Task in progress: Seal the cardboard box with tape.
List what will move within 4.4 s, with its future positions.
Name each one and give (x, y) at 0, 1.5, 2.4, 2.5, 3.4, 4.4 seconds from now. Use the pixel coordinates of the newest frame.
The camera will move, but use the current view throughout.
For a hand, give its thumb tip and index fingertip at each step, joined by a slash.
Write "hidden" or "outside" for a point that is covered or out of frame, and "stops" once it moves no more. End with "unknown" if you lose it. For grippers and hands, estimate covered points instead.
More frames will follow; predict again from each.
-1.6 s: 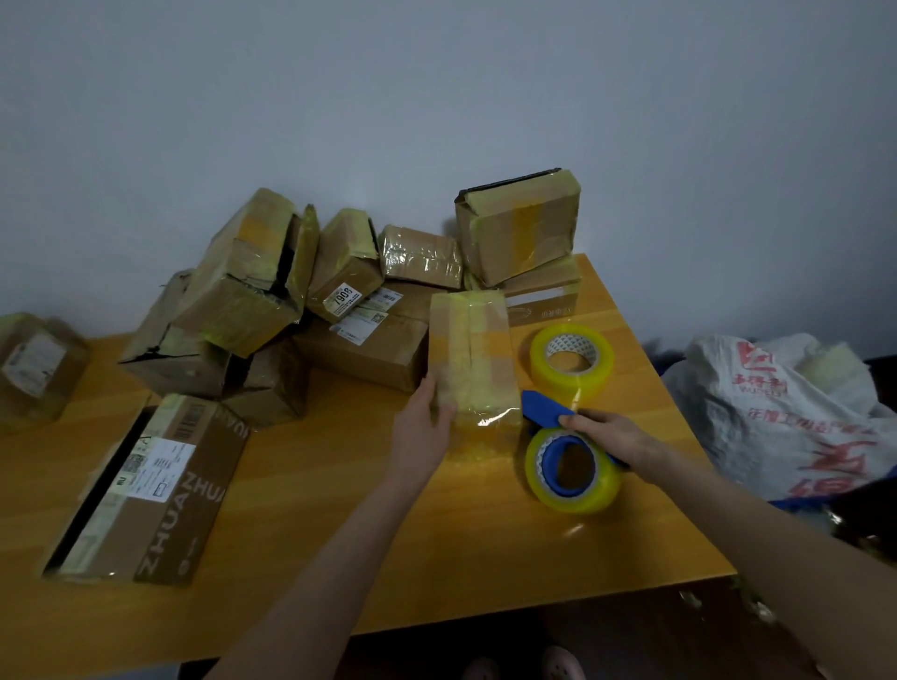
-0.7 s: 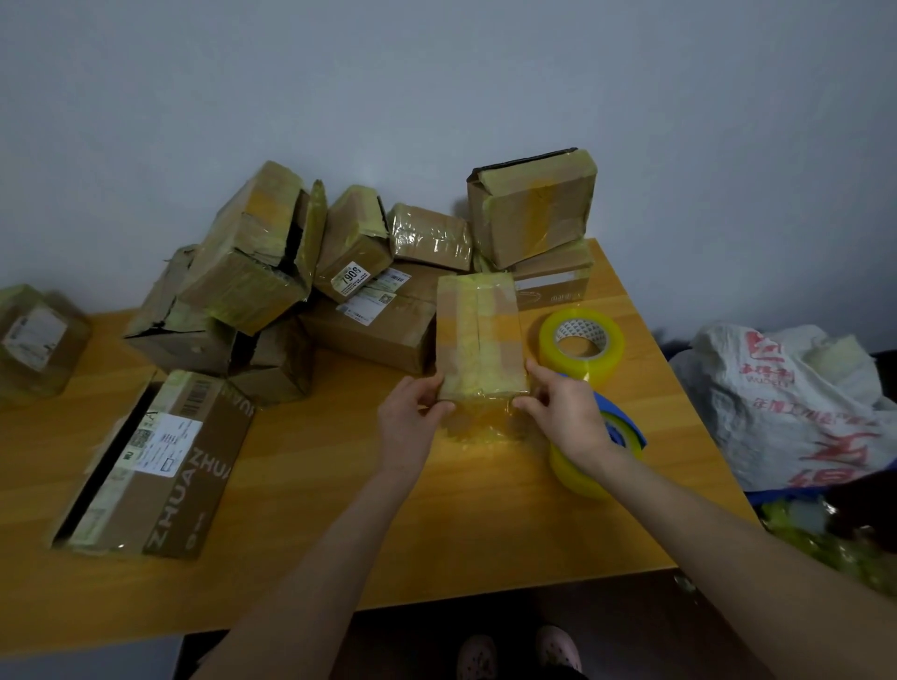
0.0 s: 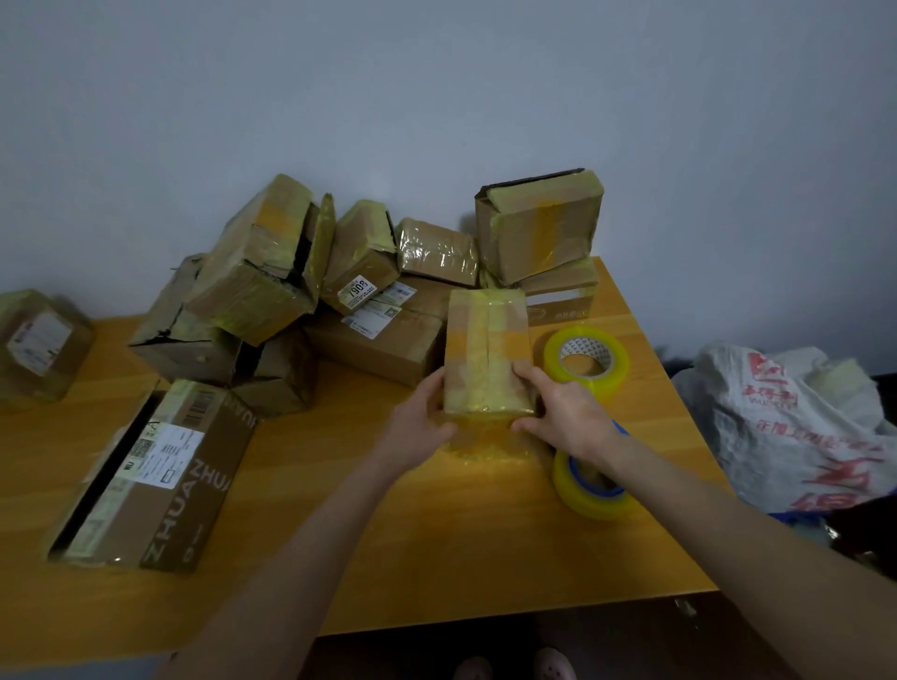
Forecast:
small taped cardboard box: (488, 367) (465, 444) (490, 381) (488, 382) (487, 396) (487, 396)
blue tape dispenser with tape roll: (594, 477) (594, 477) (595, 457) (596, 458) (589, 369) (638, 410)
left hand: (463, 424)/(447, 363) (457, 460)/(400, 410) (505, 441)/(522, 373) (498, 441)/(519, 374) (489, 356)/(491, 363) (407, 415)/(408, 412)
right hand: (508, 423)/(513, 360) (508, 453)/(510, 425) (597, 458)/(614, 450) (600, 454)/(615, 444) (590, 388)/(572, 324) (646, 431)/(610, 377)

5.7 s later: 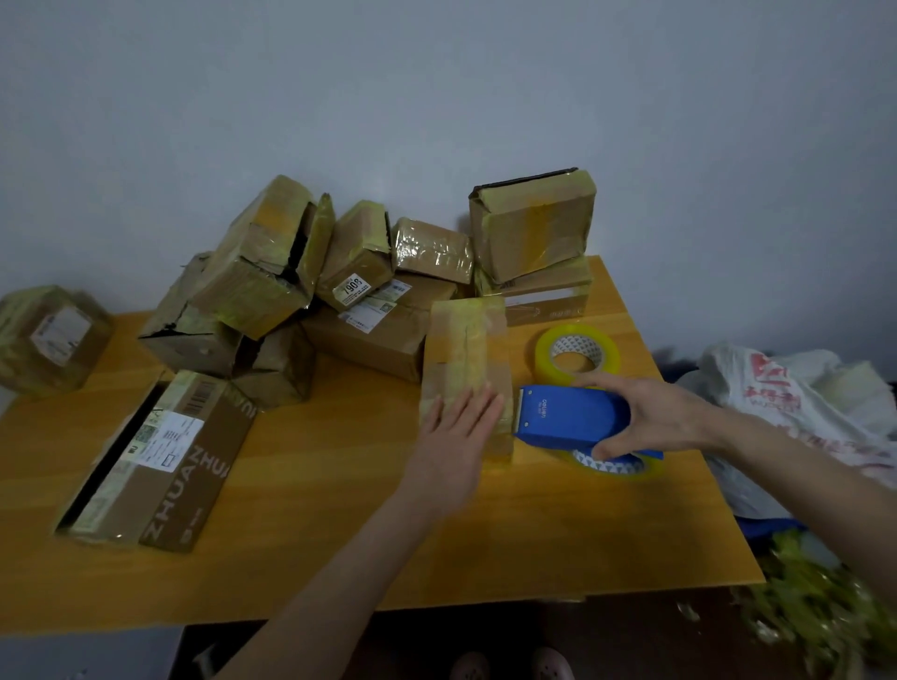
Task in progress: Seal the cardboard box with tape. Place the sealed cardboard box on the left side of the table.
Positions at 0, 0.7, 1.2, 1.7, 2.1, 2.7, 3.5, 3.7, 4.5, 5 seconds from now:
small taped cardboard box: (467, 376) (474, 372) (471, 374) (469, 373) (473, 379) (467, 378) (468, 378) (467, 378) (471, 378) (432, 339)
blue tape dispenser with tape roll: (589, 425) (598, 431) (596, 441) (585, 465) stops
left hand: (472, 438)/(499, 387) (475, 445)/(499, 392) (474, 447)/(500, 394) (483, 438)/(482, 383) (425, 403)/(410, 373) (429, 421)/(418, 393) (446, 424)/(421, 379) (432, 414)/(431, 387) (451, 363)/(442, 364) (395, 310)/(380, 300)
right hand: (589, 456)/(565, 381) (611, 449)/(568, 398) (576, 449)/(545, 413) (583, 445)/(584, 451) (559, 404)/(570, 394) (491, 414)/(515, 377) (483, 427)/(516, 363) (478, 411)/(515, 358) (478, 370)/(509, 359) (424, 296)/(473, 296)

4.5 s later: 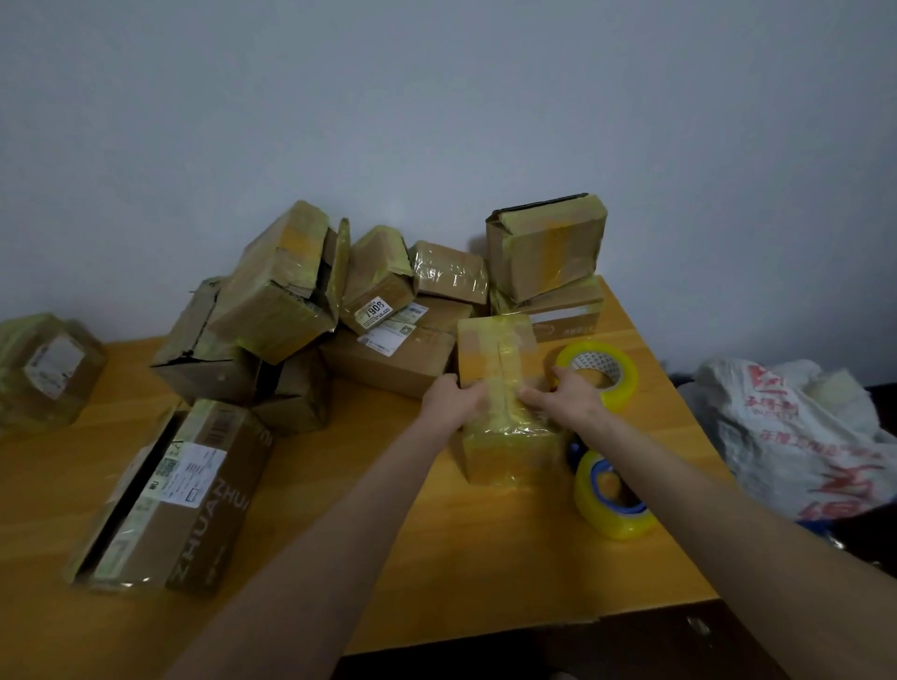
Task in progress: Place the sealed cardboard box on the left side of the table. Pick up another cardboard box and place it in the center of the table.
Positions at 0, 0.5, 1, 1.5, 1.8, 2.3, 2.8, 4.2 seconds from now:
small taped cardboard box: (505, 397) (475, 358) (260, 218) outside outside outside outside outside
left hand: (488, 382)/(476, 384) (442, 332)/(420, 322) (185, 218)/(154, 196) outside outside outside (83, 361)/(86, 337) (278, 259)/(255, 254)
right hand: (513, 388)/(538, 377) (471, 317)/(514, 316) (257, 209)/(309, 173) outside outside outside (98, 368)/(119, 340) (302, 278)/(324, 279)

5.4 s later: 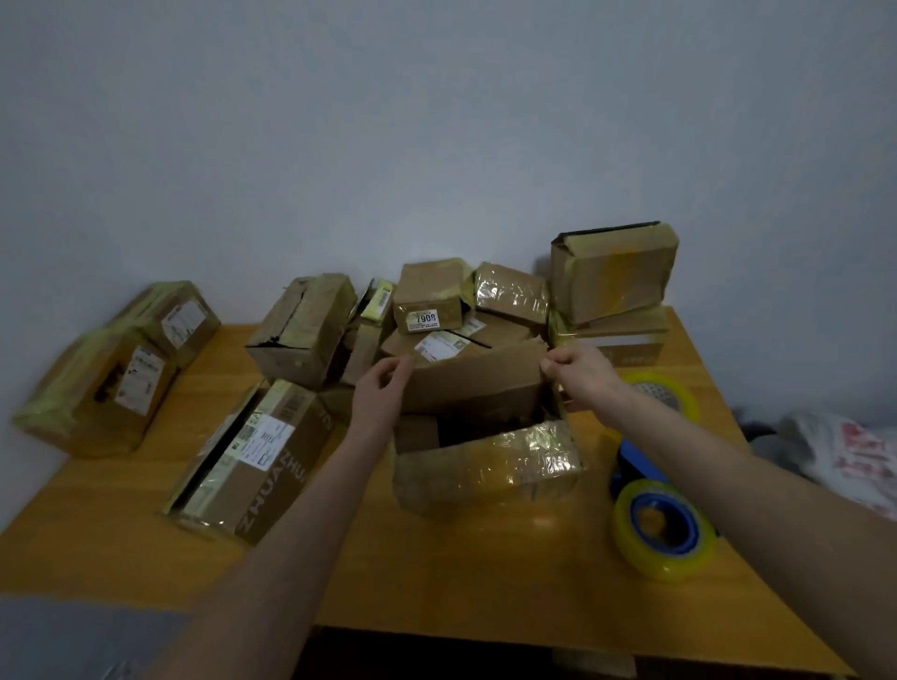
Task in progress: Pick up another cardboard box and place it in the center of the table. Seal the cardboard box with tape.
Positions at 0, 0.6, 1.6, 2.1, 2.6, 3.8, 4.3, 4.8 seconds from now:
blue tape dispenser with tape roll: (659, 513) (659, 513) (655, 513) (653, 425) (483, 399) (470, 402) (498, 401) (493, 421)
cardboard box with orange tape stripe: (484, 432) (491, 462) (494, 460) (490, 461) (473, 470) stops
left hand: (408, 357)/(416, 361) (435, 432)/(435, 407) (463, 473)/(460, 417) (461, 484)/(460, 425) (418, 417)/(427, 397) (418, 397)/(419, 394) (375, 418)/(376, 421) (400, 433)/(385, 397)
right hand: (544, 359)/(533, 364) (541, 433)/(546, 399) (666, 512)/(690, 514) (672, 440)/(673, 419) (511, 425)/(501, 384) (492, 419)/(470, 367) (517, 416)/(496, 371) (504, 435)/(487, 389)

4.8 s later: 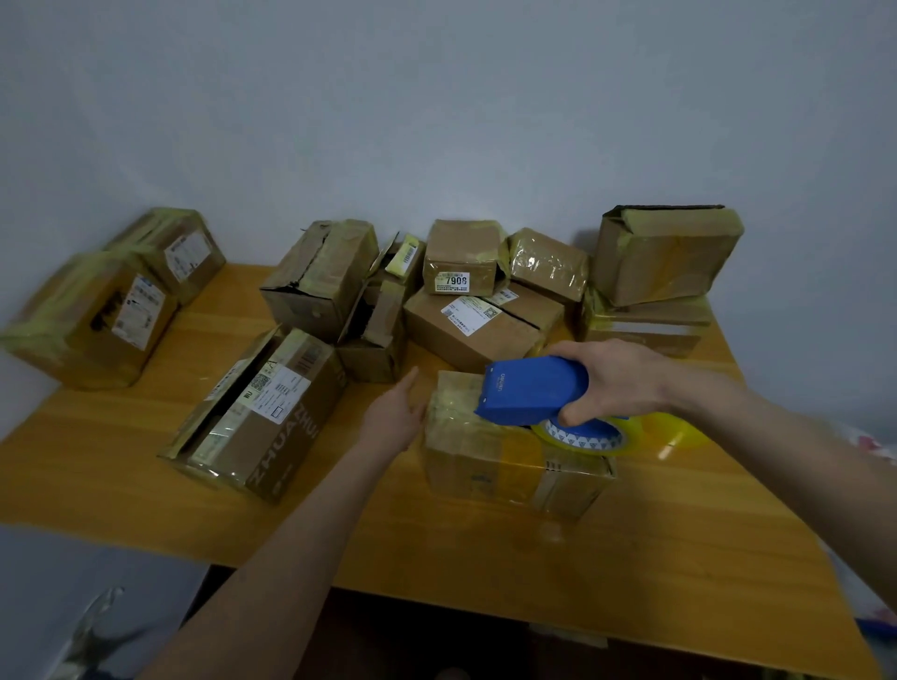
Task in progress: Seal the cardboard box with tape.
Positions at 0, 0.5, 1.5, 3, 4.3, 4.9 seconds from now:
blue tape dispenser with tape roll: (552, 401) (558, 400) (671, 434) (695, 465) (659, 406) (713, 431)
cardboard box with orange tape stripe: (516, 449) (524, 454) (527, 442) (523, 434) (534, 440) (624, 451)
left hand: (427, 400)/(412, 360) (491, 467)/(470, 389) (574, 477)/(557, 404) (579, 477)/(593, 419) (489, 402)/(443, 359) (633, 449)/(580, 377)
right hand: (552, 416)/(534, 365) (559, 418)/(545, 363) (670, 453)/(636, 393) (674, 474)/(635, 423) (646, 401)/(653, 359) (699, 420)/(703, 384)

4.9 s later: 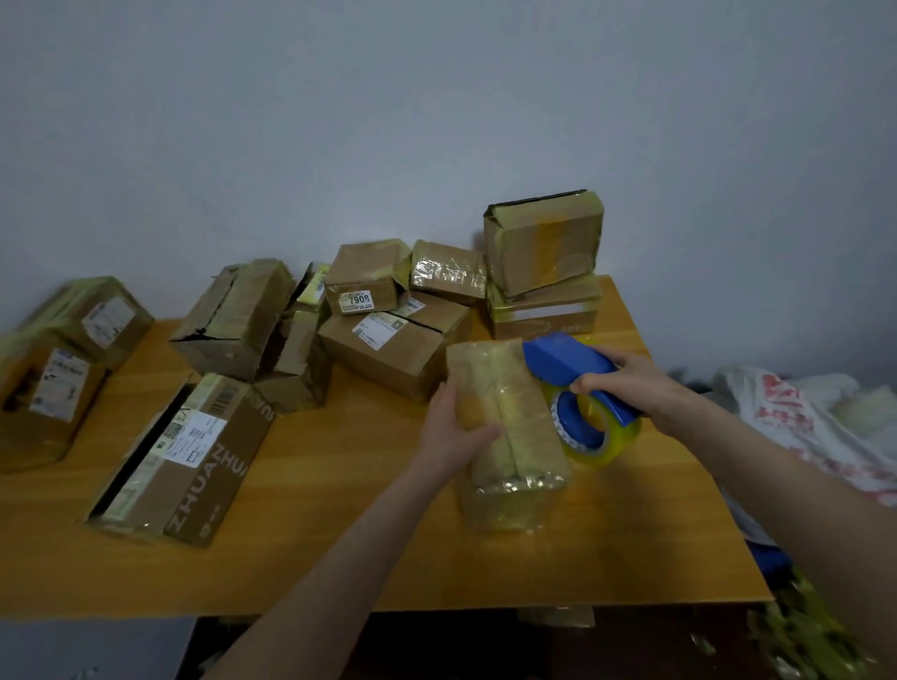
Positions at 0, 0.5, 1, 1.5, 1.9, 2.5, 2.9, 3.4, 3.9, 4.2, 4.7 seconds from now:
blue tape dispenser with tape roll: (583, 395) (587, 363) (581, 340) (561, 366) (603, 389) (634, 401) (612, 421) (595, 432) (625, 424) (633, 423) (598, 427)
cardboard box with orange tape stripe: (506, 429) (480, 381) (485, 388) (485, 388) (485, 388) (485, 388) (485, 388) (485, 383) stops
left hand: (509, 425)/(463, 369) (500, 433)/(503, 370) (477, 324)/(471, 341) (473, 357)/(475, 365) (415, 393)/(416, 404) (414, 408)/(414, 418) (427, 421)/(427, 430) (446, 410)/(451, 377) (498, 442)/(513, 396) stops
right hand: (567, 388)/(571, 355) (574, 346)/(581, 315) (592, 355)/(572, 320) (566, 381)/(522, 318) (611, 404)/(566, 348) (640, 419)/(599, 361) (620, 439)/(577, 388) (588, 457)/(575, 405) (633, 449)/(599, 389) (652, 448)/(603, 395) (595, 448)/(567, 415)

